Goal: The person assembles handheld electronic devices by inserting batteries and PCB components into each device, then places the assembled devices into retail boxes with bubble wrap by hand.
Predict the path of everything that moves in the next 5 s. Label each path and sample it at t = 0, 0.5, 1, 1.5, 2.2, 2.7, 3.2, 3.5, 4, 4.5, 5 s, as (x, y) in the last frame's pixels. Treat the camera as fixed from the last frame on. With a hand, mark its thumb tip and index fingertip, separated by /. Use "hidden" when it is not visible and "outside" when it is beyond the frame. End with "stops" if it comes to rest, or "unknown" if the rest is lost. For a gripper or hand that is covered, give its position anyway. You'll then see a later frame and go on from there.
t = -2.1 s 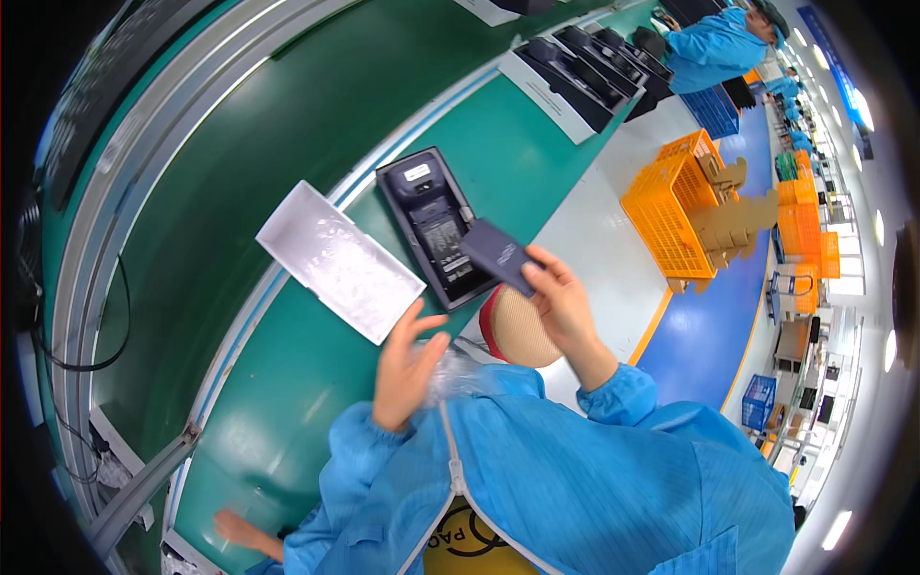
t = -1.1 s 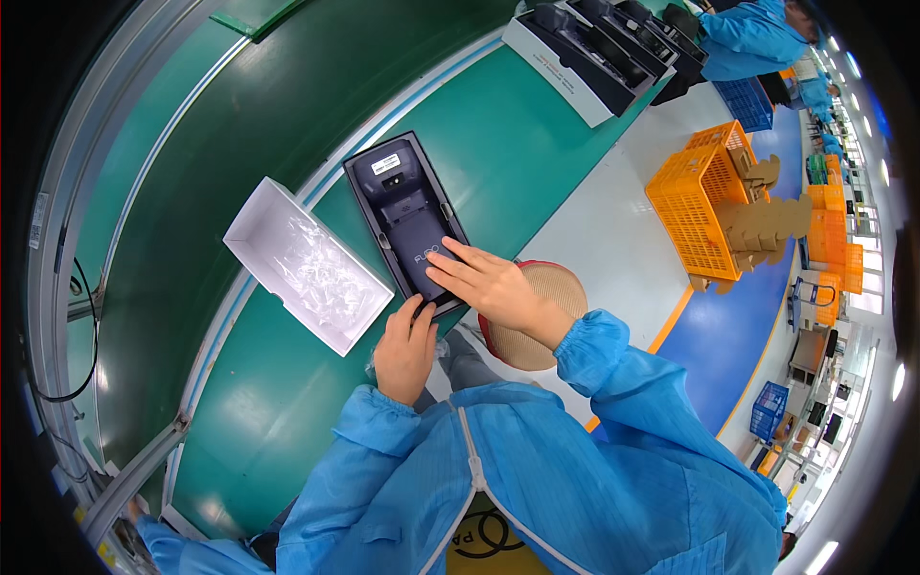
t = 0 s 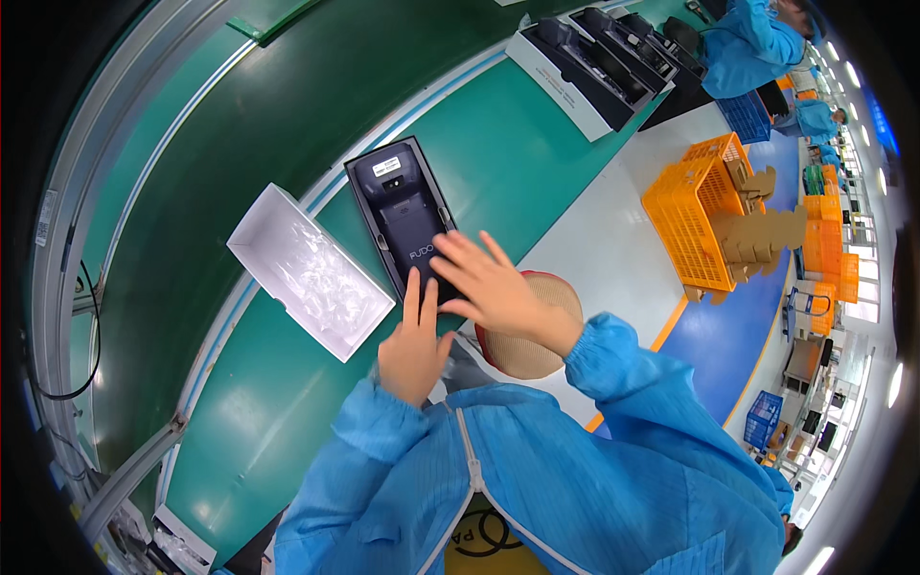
dark handheld terminal: (405, 216) (405, 216) (405, 216) (405, 216) (409, 215) (426, 198) (296, 261) (313, 254) (328, 286) (204, 316) hidden
black box tray: (410, 227) (410, 227) (410, 227) (410, 227) (414, 228) (432, 212) (306, 273) (323, 263) (336, 294) (211, 319) (134, 304)
white retail box: (310, 272) (310, 272) (310, 272) (310, 272) (310, 272) (310, 272) (319, 270) (324, 268) (335, 298) (216, 303) (156, 308)
clear plastic bag: (385, 369) (423, 261) (423, 265) (444, 256) (440, 269) (453, 259) (339, 308) (356, 303) (357, 335) (226, 335) (148, 311)
clear plastic bag: (321, 279) (321, 279) (309, 274) (377, 260) (406, 227) (414, 197) (284, 265) (298, 261) (318, 292) (191, 310) hidden
left hand: (447, 335)/(429, 288) (452, 300)/(430, 260) (321, 302)/(320, 280) (455, 277)/(441, 250) (426, 268)/(419, 236) (422, 240)/(351, 193) (300, 293)/(249, 279) (316, 286)/(273, 269) (333, 330)/(282, 306) (206, 339)/(187, 330) (132, 301)/(125, 302)
right hand: (443, 318)/(439, 268) (442, 275)/(441, 239) (434, 266)/(429, 241) (487, 244)/(496, 206) (443, 254)/(454, 214) (475, 238)/(478, 193) (347, 280)/(339, 238) (367, 275)/(358, 228) (384, 305)/(373, 258) (226, 321)/(216, 279) (327, 337)/(330, 303)

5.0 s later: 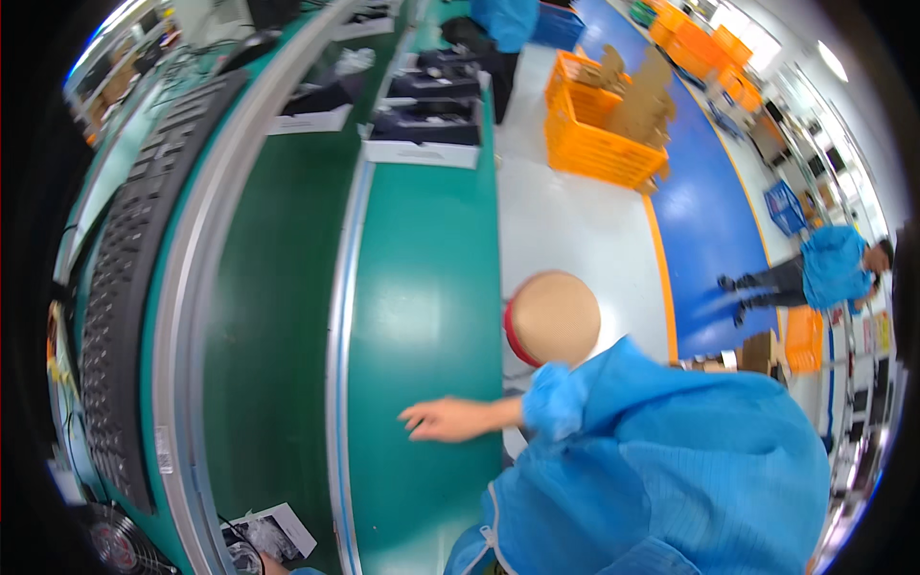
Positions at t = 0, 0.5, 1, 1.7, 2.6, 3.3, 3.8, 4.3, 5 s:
clear plastic bag: (269, 542) (250, 542) (271, 548) stops
dark handheld terminal: (424, 122) (424, 122) (424, 122) (424, 122) (424, 122) (424, 122) (389, 183) (366, 402) (356, 401)
black box tray: (424, 132) (424, 132) (424, 132) (424, 132) (424, 132) (424, 132) (396, 184) (372, 398) (362, 395)
white retail box: (423, 154) (423, 154) (423, 154) (423, 154) (423, 154) (423, 154) (397, 199) (375, 403) (363, 392)
left hand: (250, 541)/(244, 547) (254, 543)/(244, 537) (342, 531)/(316, 532) (456, 451)/(392, 442) (481, 454)/(406, 448) (452, 218)/(409, 225) (414, 196)/(382, 229) (385, 420)/(371, 431) (388, 424)/(360, 443)
right hand: (417, 437)/(401, 416) (576, 404)/(572, 396) (586, 394)/(582, 388) (651, 350)/(644, 344) (619, 351)/(616, 348) (460, 90)/(457, 116) (421, 162)/(399, 171) (385, 381)/(352, 364) (347, 352)/(334, 356)

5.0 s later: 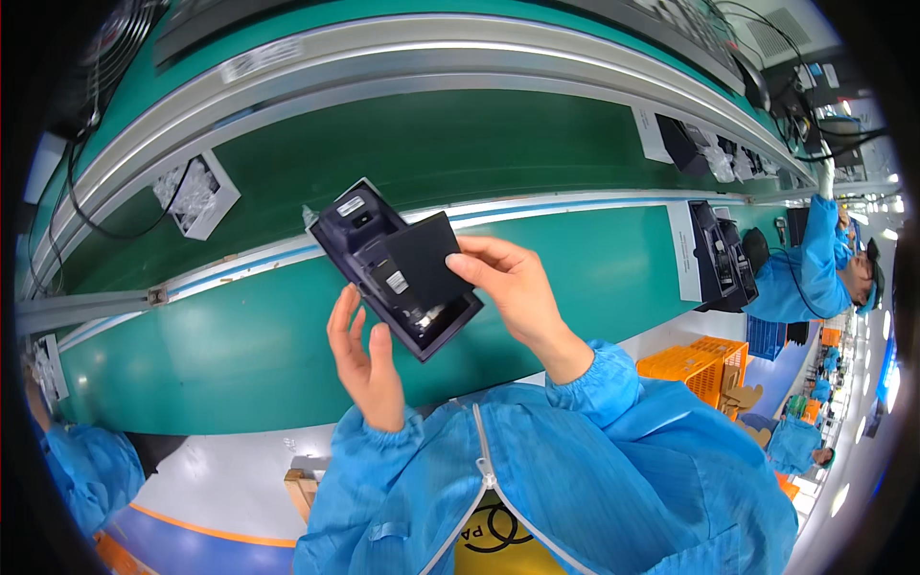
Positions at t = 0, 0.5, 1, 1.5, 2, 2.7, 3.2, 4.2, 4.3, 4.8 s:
black box tray: (395, 270) (395, 270) (395, 270) (395, 270) (395, 270) (395, 270) (401, 281) (341, 284) (343, 283) (369, 293)
white retail box: (398, 270) (398, 270) (398, 270) (398, 270) (398, 270) (398, 270) (431, 254) (384, 287) (388, 286) (428, 299)
flat black battery: (428, 260) (499, 324) (501, 350) (542, 347) (490, 394) (566, 292) (569, 316) (582, 324) (584, 325) (577, 299)
left hand: (377, 324)/(341, 290) (531, 353)/(450, 291) (441, 355)/(499, 299) (569, 380)/(581, 373) (484, 401)/(454, 340) (449, 365)/(414, 337) (424, 352)/(421, 324) (364, 345)/(339, 309) (365, 345)/(342, 309) (383, 343)/(364, 307)
right hand: (454, 260)/(442, 240) (529, 342)/(525, 320) (589, 374)/(598, 341) (591, 374)/(536, 334) (539, 431)/(490, 378) (596, 295)/(581, 287) (595, 328)/(586, 319) unknown

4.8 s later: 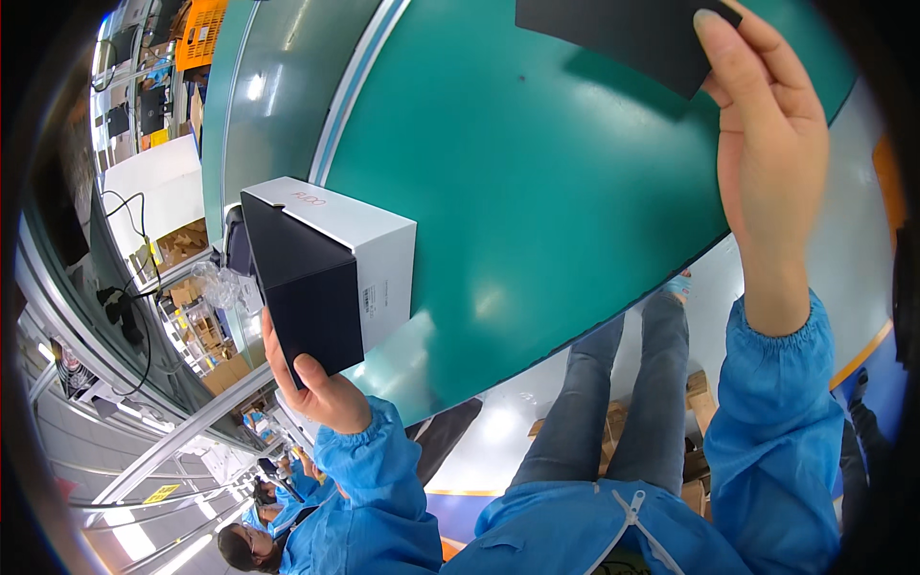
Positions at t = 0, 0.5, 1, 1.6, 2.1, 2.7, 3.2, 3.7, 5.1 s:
dark handheld terminal: hidden (275, 270) (294, 251) (308, 246) (290, 257) (297, 252) (277, 259) (256, 367) (309, 380)
black box tray: (305, 290) (291, 273) (309, 253) (325, 247) (298, 259) (322, 244) (340, 325) stops
white retail box: (359, 252) (185, 336) (265, 272) (295, 255) (280, 269) stops
flat black battery: (625, 32) (209, 304) (292, 264) (305, 266) (315, 268) (295, 269) (275, 287) (253, 393) (313, 407)
left hand: (294, 358)/(288, 317) (303, 382)/(293, 348) (288, 282)/(299, 271) (304, 276)/(303, 265) (343, 290)/(306, 282) (284, 271)/(262, 275) (252, 255)/(243, 260) (223, 387)/(220, 333) (267, 384)/(282, 337)
right hand: (713, 27)/outside (219, 329)/(179, 276) (314, 291)/(295, 281) (334, 369)/(329, 287) (322, 261)/(297, 250) (259, 238)/(240, 227) (243, 245)/(209, 256) (184, 384)/(157, 369) (301, 224)/(288, 215)

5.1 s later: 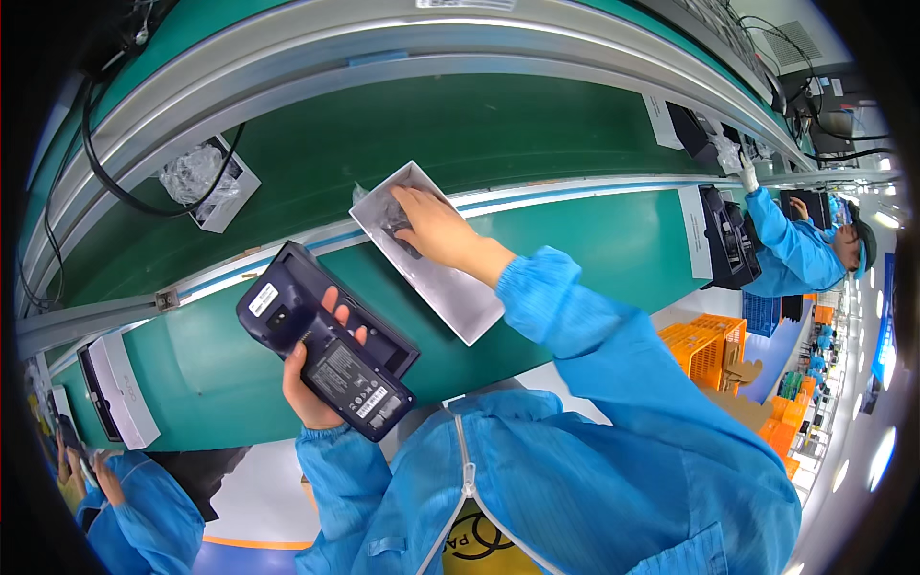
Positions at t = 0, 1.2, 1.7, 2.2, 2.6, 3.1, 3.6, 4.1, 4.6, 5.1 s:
dark handheld terminal: (325, 355) (328, 363) (328, 374) (310, 341) (313, 303) (322, 308) (341, 317) (335, 322) (377, 316) (320, 304)
flat black battery: (351, 384) (351, 391) (354, 401) (339, 356) hidden hidden hidden hidden hidden hidden
dark battery cover with logo: (401, 230) (394, 215) (397, 226) (471, 197) (370, 310) (377, 320) (388, 345) (374, 343) (405, 339) (352, 324)
clear plastic bag: (388, 220) (420, 276) stops
left hand: (297, 344)/(308, 298) (284, 351)/(313, 310) (285, 368)/(307, 325) (244, 359)/(271, 300) (245, 337)/(273, 261) (277, 313)/(291, 260) (331, 329)/(317, 264) (319, 328)/(319, 272) (347, 329)/(318, 299) (319, 323)/(285, 315)
right hand: (404, 222)/(395, 204) (410, 222)/(394, 187) (417, 236)/(386, 214) (499, 195)/(491, 139) (417, 351)/(414, 290) (423, 365)/(421, 292) (418, 404)/(400, 348) (427, 423)/(385, 399) (393, 404)/(406, 308) (354, 364)/(349, 307)

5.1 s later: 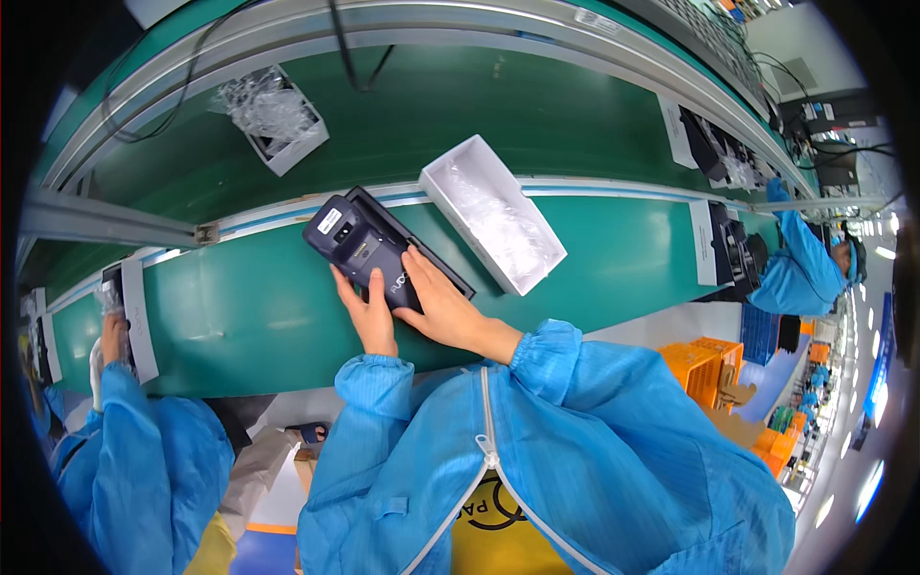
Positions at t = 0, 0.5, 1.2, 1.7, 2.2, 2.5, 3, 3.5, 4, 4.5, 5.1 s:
dark handheld terminal: (371, 259) (389, 265) (421, 214) (488, 212) (490, 218) (444, 160) hidden hidden hidden hidden hidden
black box tray: (407, 254) (395, 266) (442, 220) (517, 219) (516, 222) (458, 159) (445, 123) (432, 88) (432, 88) hidden hidden
white retail box: (493, 216) (493, 216) (493, 216) (498, 228) (497, 231) (437, 170) (426, 132) (408, 91) stops
clear plastic bag: (494, 220) (494, 185) (503, 250) (555, 233) (541, 243) (482, 168) (442, 124) (403, 83) stops
handheld terminal in open retail box: (714, 243) (714, 243) (714, 243) (714, 243) (714, 243) (714, 243) (714, 243) (714, 243) (714, 243) (708, 239) (630, 241)
left hand: (373, 271)/(334, 264) (388, 291)/(346, 281) (434, 267)/(390, 222) (489, 255)/(451, 225) (499, 267)/(461, 253) (421, 281)/(403, 265) (340, 341)/(328, 332) (451, 272)/(452, 262) (525, 283)/(520, 277) (702, 247)/(683, 224) (604, 271)/(576, 235)
right hand: (402, 313)/(407, 257) (506, 218)/(498, 177) (493, 253)/(494, 199) (537, 232)/(533, 196) (532, 241)/(530, 216) (481, 154)/(484, 143) (453, 111)/(468, 105) (580, 284)/(599, 275) (713, 302)/(700, 294) (719, 280)/(699, 266) (650, 274)/(618, 253)

